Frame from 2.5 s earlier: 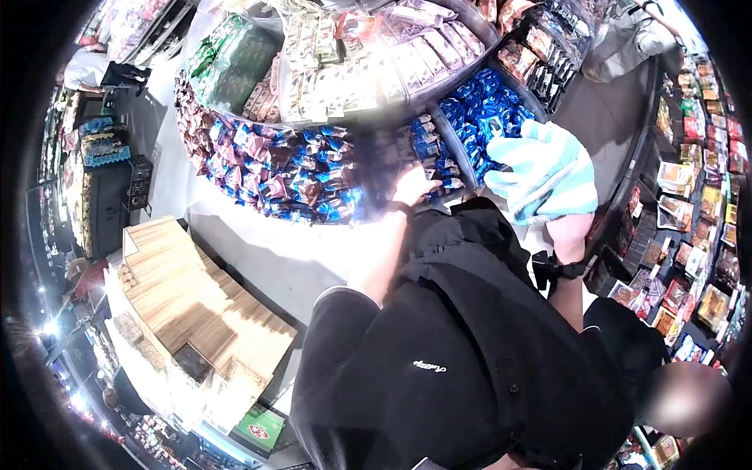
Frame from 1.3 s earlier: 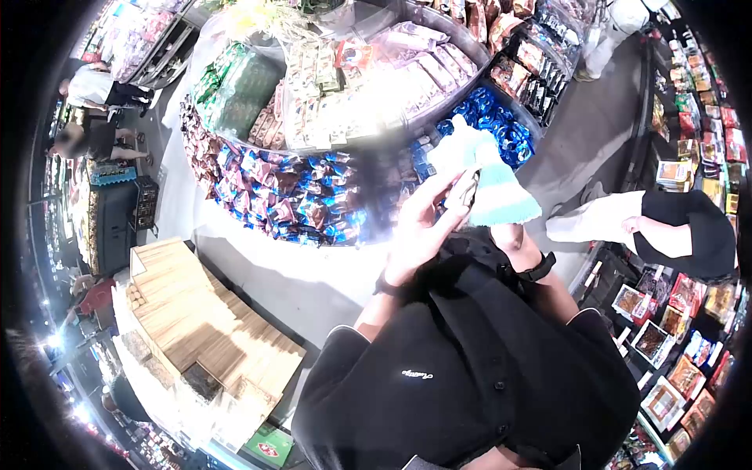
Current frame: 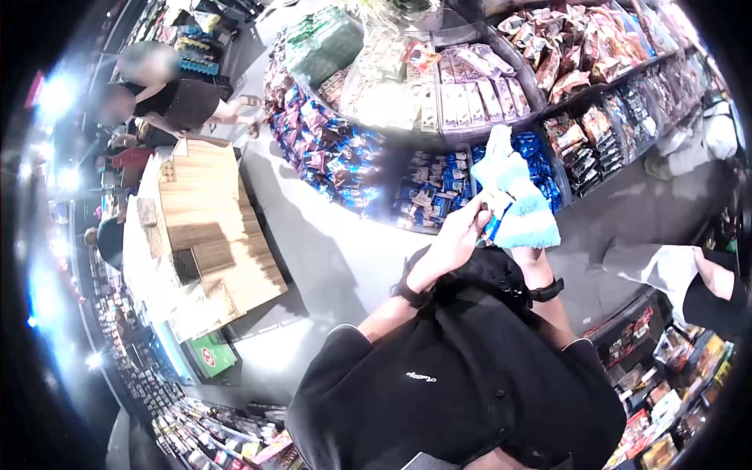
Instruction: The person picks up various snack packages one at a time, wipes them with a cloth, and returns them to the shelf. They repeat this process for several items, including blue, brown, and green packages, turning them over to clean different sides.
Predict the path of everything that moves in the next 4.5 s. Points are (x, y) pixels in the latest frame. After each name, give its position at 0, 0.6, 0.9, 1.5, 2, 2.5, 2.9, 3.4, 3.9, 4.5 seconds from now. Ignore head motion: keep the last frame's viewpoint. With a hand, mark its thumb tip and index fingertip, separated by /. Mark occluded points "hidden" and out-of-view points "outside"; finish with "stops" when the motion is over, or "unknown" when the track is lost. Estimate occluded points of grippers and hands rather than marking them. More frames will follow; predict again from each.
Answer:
blue and white striped cloth: (517, 200) (543, 190) (548, 204) (511, 202) (430, 195) (367, 190) (386, 174) (378, 203) (388, 186) (445, 203)
blue and beige snack packet: (492, 213) (440, 203) (433, 198) hidden hidden hidden hidden hidden hidden hidden
brown snack packet: hidden hidden hidden hidden (325, 161) (325, 161) (345, 181) (334, 182) (352, 182) (334, 155)
left hand: (489, 212)/(494, 196) (437, 201)/(437, 200) (437, 202)/(431, 191) (368, 181)/(362, 168) (331, 166)/(330, 159) (321, 173)/(332, 145) (350, 205)/(349, 169) (327, 176)/(329, 164) (351, 202)/(361, 171) (338, 156)/(327, 138)
right hand: (512, 215)/(506, 200) (554, 220)/(553, 196) (578, 216)/(557, 186) (537, 212)/(531, 188) (446, 212)/(441, 183) (351, 206)/(361, 182) (378, 184)/(378, 171) (359, 206)/(371, 182) (370, 196)/(381, 177) (456, 219)/(465, 200)

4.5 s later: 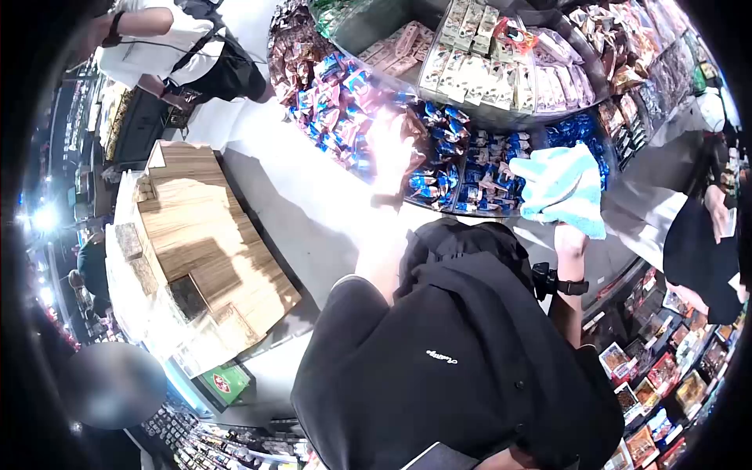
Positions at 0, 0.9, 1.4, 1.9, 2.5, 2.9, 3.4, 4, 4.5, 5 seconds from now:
blue and white striped cloth: (563, 188) (552, 177) (537, 176) (553, 167) (583, 182) (569, 195) (562, 191) (577, 206) (604, 210) (648, 223)
blue and brown snack packet: hidden hidden (468, 137) (531, 158) (540, 169) (543, 194) (519, 182) (411, 148) hidden hidden
left hand: (413, 138)/(402, 115) (414, 166)/(403, 154) (464, 161)/(464, 142) (516, 180)/(516, 141) (531, 181)/(528, 153) (537, 188)/(527, 152) (532, 192)/(515, 164) (417, 160)/(399, 148) (421, 156)/(408, 143) (578, 186)/(572, 172)
right hand: (581, 205)/(579, 185) (583, 202)/(574, 177) (551, 194)/(537, 168) (552, 170)/(534, 147) (564, 178)/(572, 150) (556, 205)/(555, 173) (551, 197)/(551, 182) (571, 241)/(588, 226) (591, 238)/(629, 228) (647, 244)/(662, 231)

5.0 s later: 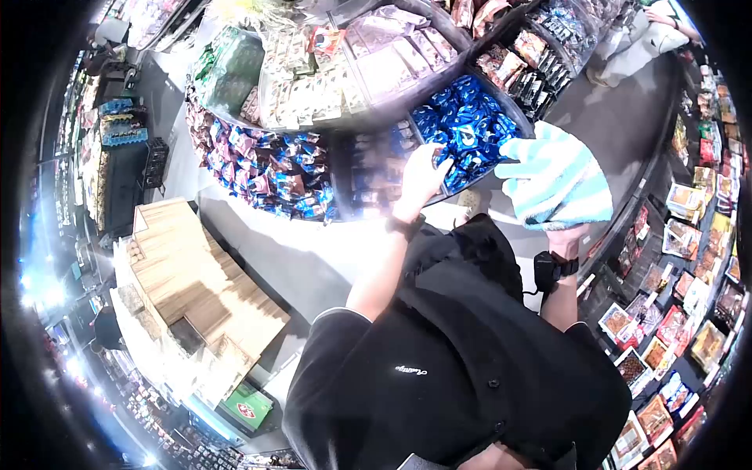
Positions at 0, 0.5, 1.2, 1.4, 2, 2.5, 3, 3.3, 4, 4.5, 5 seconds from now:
blue and white striped cloth: (557, 179) (574, 178) (564, 180) (576, 171) (560, 153) (528, 123) (520, 107) (495, 117) (515, 106) (510, 132) (587, 112)
shiny blue cookie packet: hidden (457, 142) (542, 176) (549, 188) (528, 182) (497, 151) (455, 126) (448, 139) (451, 141) (475, 151) (454, 130)
left hand: (450, 162)/(441, 149) (472, 148)/(453, 144) (543, 191)/(530, 166) (552, 202)/(544, 175) (531, 197)/(524, 171) (505, 172)/(486, 136) (448, 135)/(443, 117) (453, 137)/(449, 124) (453, 156)/(451, 135) (476, 158)/(478, 145) (459, 136)/(446, 124)
right hand: (558, 207)/(586, 183) (586, 206)/(585, 182) (558, 188)/(547, 153) (573, 172)/(561, 155) (546, 173)/(542, 145) (514, 126)/(513, 110) (513, 107)/(512, 85) (471, 139)/(471, 107) (511, 110)/(513, 92) (505, 146)/(501, 118) (614, 123)/(602, 108)

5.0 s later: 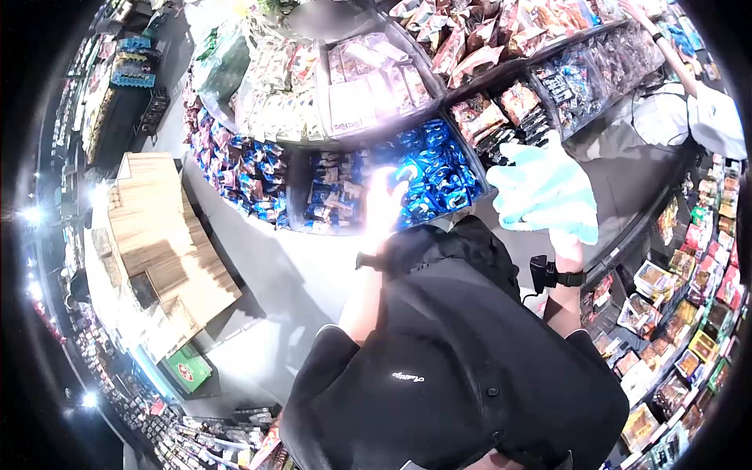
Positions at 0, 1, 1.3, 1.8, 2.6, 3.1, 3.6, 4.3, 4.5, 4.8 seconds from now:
blue and white striped cloth: (545, 190) (573, 187) (575, 186) (586, 222) (600, 184) (586, 200) (590, 180) (587, 206) (588, 211) (567, 214)
shiny blue cookie packet: hidden hidden (459, 202) (561, 211) (558, 210) (553, 211) (546, 207) (551, 232) (545, 239) (541, 234)
left hand: (404, 184)/(395, 170) (463, 206)/(459, 191) (467, 211)/(461, 197) (561, 222)/(547, 196) (565, 221)/(547, 197) (557, 221)/(551, 195) (550, 223)/(541, 206) (548, 243)/(547, 221) (544, 250)/(542, 228) (543, 238)/(538, 221)
right hand: (571, 210)/(565, 189) (590, 198)/(579, 179) (599, 194)/(578, 167) (561, 224)/(564, 194) (599, 188)/(588, 177) (575, 211)/(571, 183) (581, 182)/(578, 167) (567, 217)/(570, 204) (570, 227)/(564, 209) (548, 231)/(554, 211)

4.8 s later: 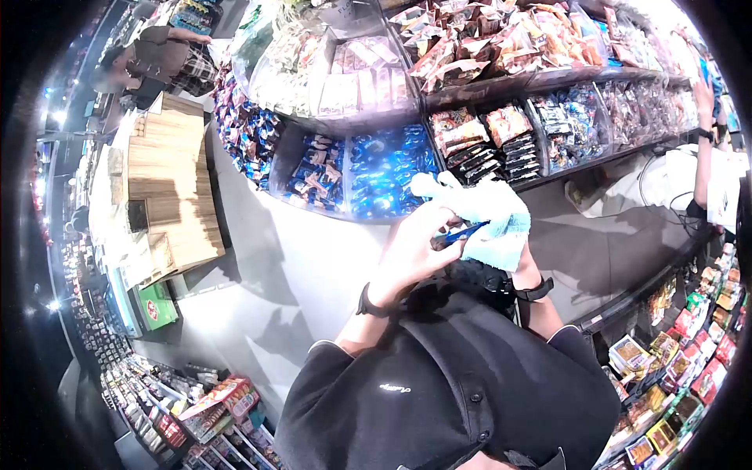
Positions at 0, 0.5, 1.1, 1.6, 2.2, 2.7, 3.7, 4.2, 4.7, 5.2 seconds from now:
blue and white striped cloth: (491, 219) (518, 213) (545, 211) (539, 213) (530, 207) (494, 216) (501, 198) (509, 185) (481, 190) (515, 181)
shiny blue cookie packet: (458, 235) (479, 220) (393, 163) hidden hidden hidden hidden hidden hidden hidden
shiny blue cookie packet: hidden hidden hidden hidden (382, 203) (459, 201) (465, 207) (454, 210) (452, 221) (450, 218)
left hand: (461, 240)/(457, 220) (467, 233)/(469, 213) (398, 168)/(394, 161) (386, 203)/(377, 186) (388, 208)/(379, 195) (468, 213)/(456, 189) (458, 231)/(455, 205) (454, 235)/(449, 204) (450, 236)/(454, 204) (440, 229)/(438, 216)
right hand: (467, 233)/(472, 209) (499, 217)/(500, 201) (550, 211)/(558, 195) (549, 210)/(554, 197) (538, 203)/(541, 189) (476, 231)/(470, 221) (480, 220)/(476, 191) (488, 195)/(496, 173) (485, 236)/(476, 195) (501, 189)/(501, 162)

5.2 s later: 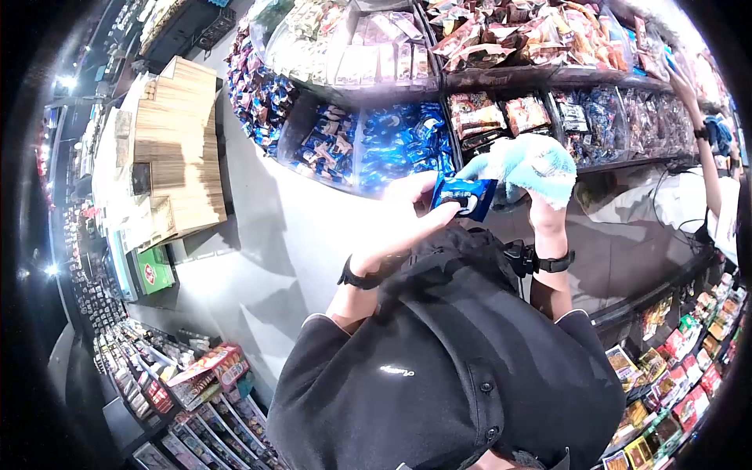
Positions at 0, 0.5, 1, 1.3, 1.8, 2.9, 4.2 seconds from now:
blue and white striped cloth: (533, 168) (489, 194) (533, 196) (536, 204) (519, 187) (392, 171) (303, 159)
shiny blue cookie packet: (463, 197) (458, 218) (398, 165) hidden hidden hidden hidden
blue and beige snack packet: hidden hidden hidden hidden hidden (346, 157) (266, 151)
left hand: (452, 208)/(451, 194) (463, 230)/(453, 209) (411, 169)/(402, 164) (397, 158)/(387, 151) (393, 161)/(385, 152) (344, 160)/(347, 152) (262, 168)/(277, 136)
right hand: (518, 175)/(521, 147) (487, 209)/(488, 172) (560, 202)/(538, 181) (576, 216)/(553, 188) (558, 199)/(542, 173) (391, 191)/(410, 177) (284, 165)/(303, 145)

